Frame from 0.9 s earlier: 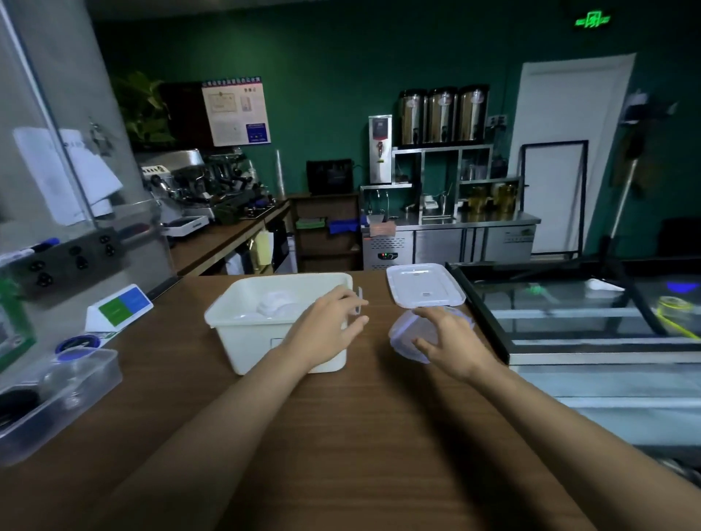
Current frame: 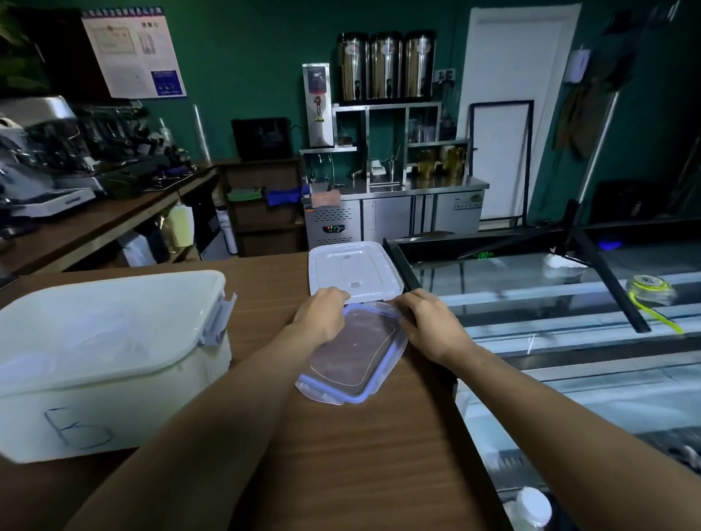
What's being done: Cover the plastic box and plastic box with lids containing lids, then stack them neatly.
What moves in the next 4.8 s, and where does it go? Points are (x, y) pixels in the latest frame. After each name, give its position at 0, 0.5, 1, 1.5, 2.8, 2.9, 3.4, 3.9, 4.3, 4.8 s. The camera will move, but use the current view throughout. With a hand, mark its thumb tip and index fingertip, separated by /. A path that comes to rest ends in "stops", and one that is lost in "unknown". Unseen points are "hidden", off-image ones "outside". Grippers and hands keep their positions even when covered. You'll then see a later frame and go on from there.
white plastic box lid: (354, 270) (347, 276) (368, 261) (213, 140) (59, 329) (59, 332) (66, 327) (47, 337) (38, 368) (24, 398)
left hand: (329, 308)/(342, 303) (331, 309)/(340, 307) (317, 249)/(329, 235) (9, 72)/outside outside outside outside outside outside outside
right hand: (402, 317)/(396, 307) (392, 313)/(387, 294) (407, 269)/(401, 231) (311, 163)/(342, 61) (190, 312)/(203, 324) (185, 319)/(206, 327) (172, 312)/(234, 320) (194, 315)/(192, 341) (189, 347)/(215, 344) outside

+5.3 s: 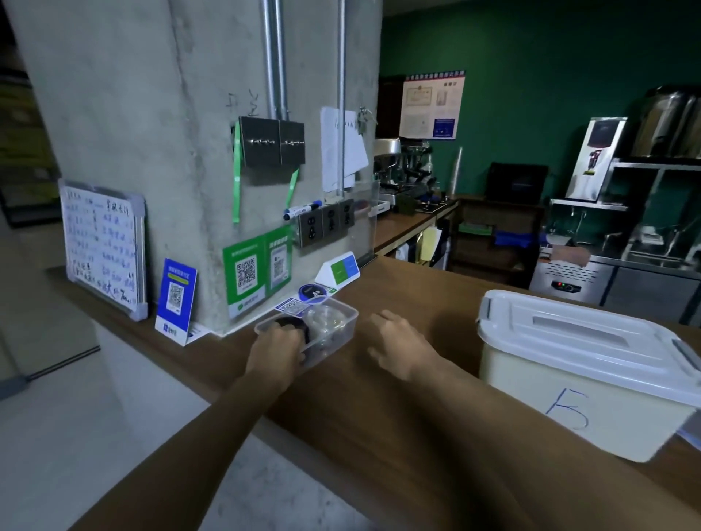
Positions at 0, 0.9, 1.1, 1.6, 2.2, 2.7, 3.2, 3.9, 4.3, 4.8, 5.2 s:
clear lid with blue rim: (692, 429) (692, 429) (692, 429) (692, 429) (692, 429) outside outside (649, 293) (571, 283) (562, 296) (561, 298)
clear plastic box holding cup lids: (311, 332) (396, 300) (479, 275) (608, 313) (595, 312) stops
left hand: (302, 349)/(299, 342) (340, 301)/(337, 295) (416, 277)/(412, 275) (538, 305)/(534, 296) outside outside outside (616, 241)/(619, 225) (522, 253)/(520, 248) (511, 268)/(516, 271) (512, 274)/(513, 273)
right hand: (373, 349)/(368, 319) (454, 313)/(454, 311) (539, 290)/(538, 285) (686, 342)/(680, 326) outside outside outside outside (663, 276)/(688, 291) (646, 289)/(653, 300) (646, 294)/(658, 301)

